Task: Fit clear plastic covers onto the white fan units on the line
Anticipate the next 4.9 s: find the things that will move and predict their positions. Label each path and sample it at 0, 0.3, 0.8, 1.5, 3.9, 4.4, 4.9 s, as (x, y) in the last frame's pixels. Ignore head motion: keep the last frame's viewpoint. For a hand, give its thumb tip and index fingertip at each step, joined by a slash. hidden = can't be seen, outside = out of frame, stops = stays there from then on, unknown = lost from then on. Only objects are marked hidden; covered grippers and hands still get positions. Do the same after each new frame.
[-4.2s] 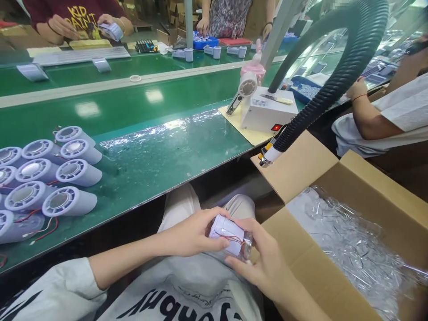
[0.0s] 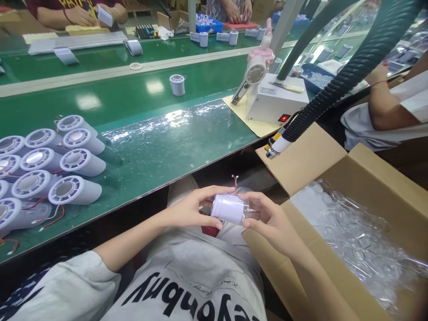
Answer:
white fan unit: (228, 209) (228, 210) (229, 213) (231, 212) (166, 87) stops
white fan unit: hidden hidden hidden hidden (162, 160) (213, 212) (219, 205)
left hand: (224, 230)/(235, 191) (225, 232)/(235, 193) (223, 234)/(236, 194) (227, 230)/(235, 196) (158, 142)/(173, 157) (226, 206)/(225, 208) (222, 225)/(229, 195)
right hand: (240, 218)/(239, 200) (243, 212)/(238, 200) (245, 201)/(237, 207) (244, 194)/(226, 224) unknown

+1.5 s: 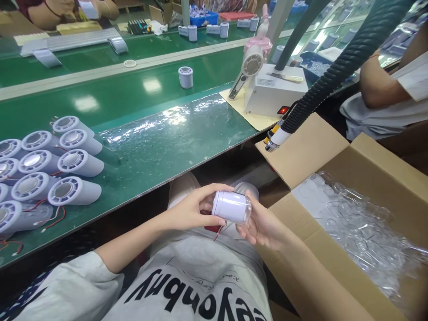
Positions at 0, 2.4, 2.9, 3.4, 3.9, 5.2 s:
white fan unit: (230, 207) (207, 70) stops
white fan unit: hidden (160, 158) (213, 208) (218, 201) (221, 199) (236, 206)
left hand: (227, 224)/(234, 191) (154, 139)/(170, 154) (225, 201)/(225, 203) (222, 220)/(228, 191) (219, 215)/(226, 184) (246, 194)/(242, 199)

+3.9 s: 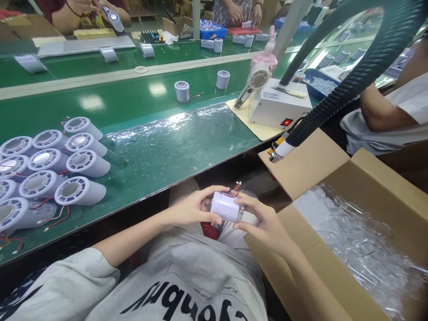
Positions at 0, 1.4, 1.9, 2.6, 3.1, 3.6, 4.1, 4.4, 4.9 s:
white fan unit: (225, 207) (248, 217) (243, 212) (228, 210) (233, 208) (234, 209) (236, 218) stops
clear plastic cover: hidden hidden hidden (254, 210) (247, 210) (245, 212) (247, 220) stops
left hand: (223, 223)/(231, 191) (249, 203)/(245, 207) (244, 196)/(242, 206) (239, 199)/(236, 205) (236, 227)/(241, 199) (232, 222)/(237, 193) (232, 239)/(245, 201) stops
right hand: (233, 223)/(232, 203) outside (354, 233)/(360, 238) (263, 222)/(247, 200) (250, 202)/(250, 219) (242, 225)/(241, 208) (248, 233)/(247, 210) (251, 227)/(246, 210) (254, 208)/(245, 219)

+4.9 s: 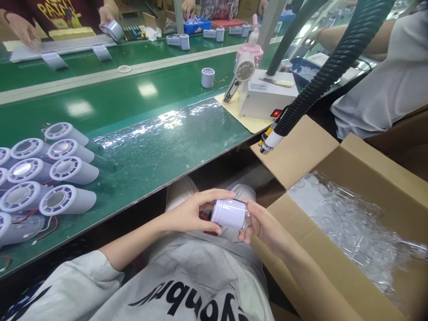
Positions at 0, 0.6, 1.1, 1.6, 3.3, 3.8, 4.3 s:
white fan unit: (229, 214) (227, 209) (230, 217) (224, 215) (114, 84) stops
white fan unit: (65, 134) (65, 134) (65, 134) (65, 134) hidden hidden (174, 171)
clear plastic cover: (240, 216) (238, 209) (235, 218) (229, 217) hidden hidden hidden
left hand: (224, 235)/(238, 196) (225, 226)/(231, 193) (222, 234)/(232, 194) (226, 220)/(231, 204) (115, 98)/(107, 91) unknown
right hand: (246, 201)/(239, 213) (237, 229)/(238, 199) (237, 236)/(231, 203) (230, 231)/(225, 205) unknown

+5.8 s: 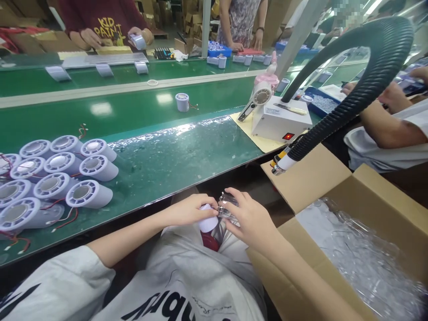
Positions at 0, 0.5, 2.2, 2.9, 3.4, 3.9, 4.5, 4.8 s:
white fan unit: (208, 219) (213, 211) (264, 243) (233, 217) (234, 218) (224, 222) (230, 215) (233, 220)
clear plastic cover: hidden hidden hidden hidden (305, 246) (242, 213) (249, 221) (246, 222)
left hand: (219, 213)/(221, 215) (223, 216)/(226, 205) (279, 231)/(272, 239) (241, 203)/(238, 210) (243, 199)/(243, 211) (232, 217)/(234, 217) (237, 232)/(239, 206) (233, 239)/(242, 208)
right hand: (227, 216)/(219, 206) (228, 220)/(227, 222) outside (381, 249)/(390, 249) (311, 243)/(299, 237) (245, 224)/(234, 210) (240, 229)/(244, 230) (250, 213)/(249, 224)

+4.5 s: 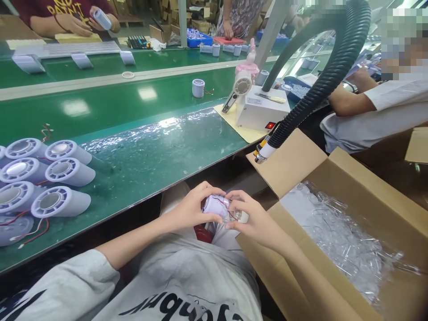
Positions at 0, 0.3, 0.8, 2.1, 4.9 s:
white fan unit: (217, 208) (220, 212) (221, 215) (222, 220) (162, 97)
white fan unit: (60, 202) (60, 202) (60, 202) (60, 202) (158, 199)
clear plastic cover: (235, 211) (231, 213) (232, 218) (232, 222) hidden
left hand: (224, 223)/(225, 198) (221, 230)/(228, 200) (219, 236)/(229, 198) (215, 240)/(229, 206) (149, 197)/(165, 193)
right hand: (227, 219)/(231, 220) (235, 203)/(235, 214) (230, 231)/(229, 208) (234, 202)/(220, 226) unknown

